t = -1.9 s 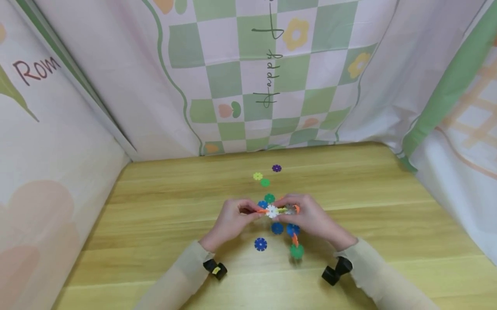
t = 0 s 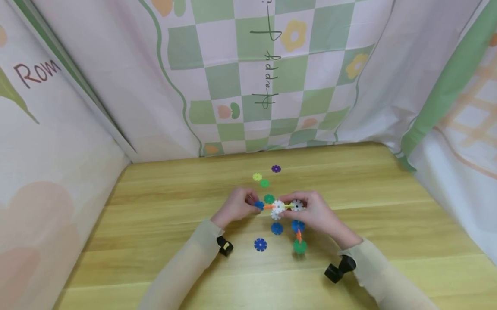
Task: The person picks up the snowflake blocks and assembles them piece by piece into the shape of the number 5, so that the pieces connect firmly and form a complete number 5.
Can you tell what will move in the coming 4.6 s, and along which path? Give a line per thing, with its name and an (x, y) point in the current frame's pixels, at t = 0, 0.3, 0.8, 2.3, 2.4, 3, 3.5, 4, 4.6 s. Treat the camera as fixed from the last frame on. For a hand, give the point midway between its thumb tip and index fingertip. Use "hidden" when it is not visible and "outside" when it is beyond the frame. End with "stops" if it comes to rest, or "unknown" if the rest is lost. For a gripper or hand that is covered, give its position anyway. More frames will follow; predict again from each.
multicolored snowflake block assembly: (291, 208) (291, 207) (292, 207) (288, 208) (288, 208) (284, 201) (275, 188) (265, 182) (253, 179)
right hand: (290, 208) (290, 207) (292, 207) (288, 209) (288, 209) (294, 196) (305, 201) (303, 187) (293, 175)

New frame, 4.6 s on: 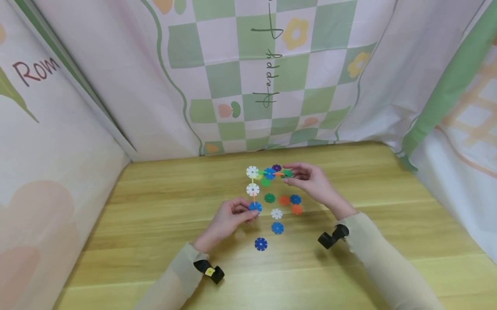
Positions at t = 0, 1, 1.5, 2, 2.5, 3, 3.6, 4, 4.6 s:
orange snowflake block: (284, 201) (282, 203) (274, 201) (267, 201) (265, 202) (264, 206) (266, 202) (261, 200) (261, 202)
right hand: (294, 174) (293, 204) (284, 202) (277, 203) (277, 204) (276, 208) (279, 203) (307, 197) (304, 200)

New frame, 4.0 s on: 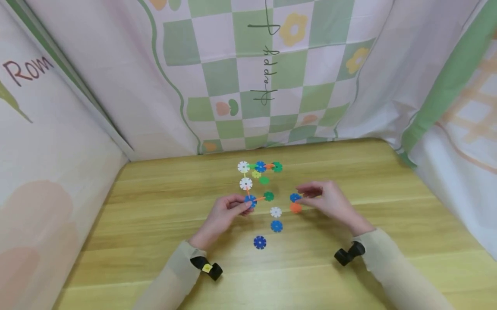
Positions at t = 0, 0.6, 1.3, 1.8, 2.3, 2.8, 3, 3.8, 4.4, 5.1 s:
blue snowflake block: (295, 197) (293, 197) (286, 194) (277, 195) (271, 199) (269, 200) stops
left hand: (261, 204) (261, 205) (262, 205) (263, 206) (264, 207) (262, 206) (263, 207) (252, 196) (266, 198) (269, 201)
right hand: (306, 196) (303, 198) (297, 193) (288, 194) (285, 196) (281, 198) (280, 197) stops

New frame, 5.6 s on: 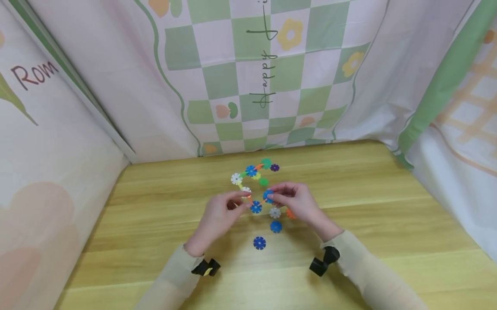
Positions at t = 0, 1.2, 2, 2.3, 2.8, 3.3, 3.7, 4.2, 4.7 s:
multicolored snowflake block assembly: (245, 189) (247, 216) (250, 218) (249, 219) (253, 226) (250, 226) (252, 229) (250, 231) (250, 227)
blue snowflake block: (256, 207) (253, 217) (254, 221) (255, 221) (260, 227) (257, 227) (259, 229) (257, 234) (258, 228)
orange snowflake block: (262, 201) (255, 209) (258, 212) (258, 213) (261, 218) (258, 217) (260, 219) (259, 223) (259, 218)
blue snowflake block: (269, 196) (258, 199) (261, 202) (260, 203) (264, 208) (261, 208) (263, 209) (262, 213) (262, 208)
orange snowflake block: (290, 214) (290, 214) (274, 198) (270, 198) (270, 199) stops
left hand: (263, 199) (265, 197) (268, 201) (268, 201) (270, 204) (269, 204) (270, 206) (271, 209) (269, 205)
right hand: (279, 193) (294, 198) (287, 199) (283, 199) (284, 200) (285, 202) (285, 203) stops

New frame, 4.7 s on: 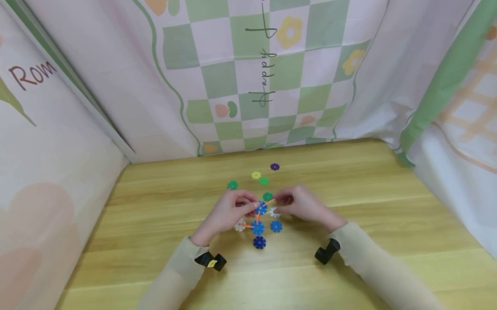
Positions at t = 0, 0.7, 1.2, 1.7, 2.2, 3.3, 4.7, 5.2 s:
blue snowflake block: (258, 227) (254, 227) (254, 227) (255, 228) (254, 227) (258, 222) (249, 223) (250, 226)
orange snowflake block: (259, 218) (256, 219) (255, 218) (256, 218) (255, 218) (253, 215) (245, 215) (246, 217)
blue snowflake block: (262, 208) (259, 208) (258, 208) (258, 209) (257, 207) (250, 206) (242, 206) (244, 207)
white snowflake block: (274, 212) (275, 210) (279, 196) (273, 198) (269, 195) (258, 190) (250, 190) (253, 192)
dark blue snowflake block: (259, 243) (259, 243) (259, 243) (259, 243) (259, 243) (259, 243) (261, 235) (272, 195)
left hand: (269, 204) (267, 205) (266, 205) (266, 205) (265, 203) (265, 190) (258, 191) (260, 192)
right hand: (283, 206) (285, 207) (289, 191) (284, 194) (280, 191) (274, 188) (271, 235) (285, 197)

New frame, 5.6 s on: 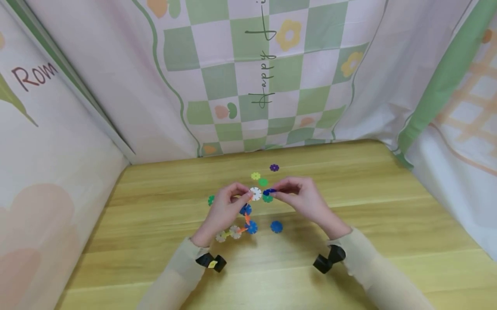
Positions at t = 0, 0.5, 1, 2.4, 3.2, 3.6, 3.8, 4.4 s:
blue snowflake block: (276, 226) (276, 226) (276, 226) (277, 226) (280, 204) (280, 191) (279, 190) (274, 192)
right hand: (283, 192) (280, 194) (279, 196) (285, 226) (290, 204) (292, 190) (291, 188) (287, 190)

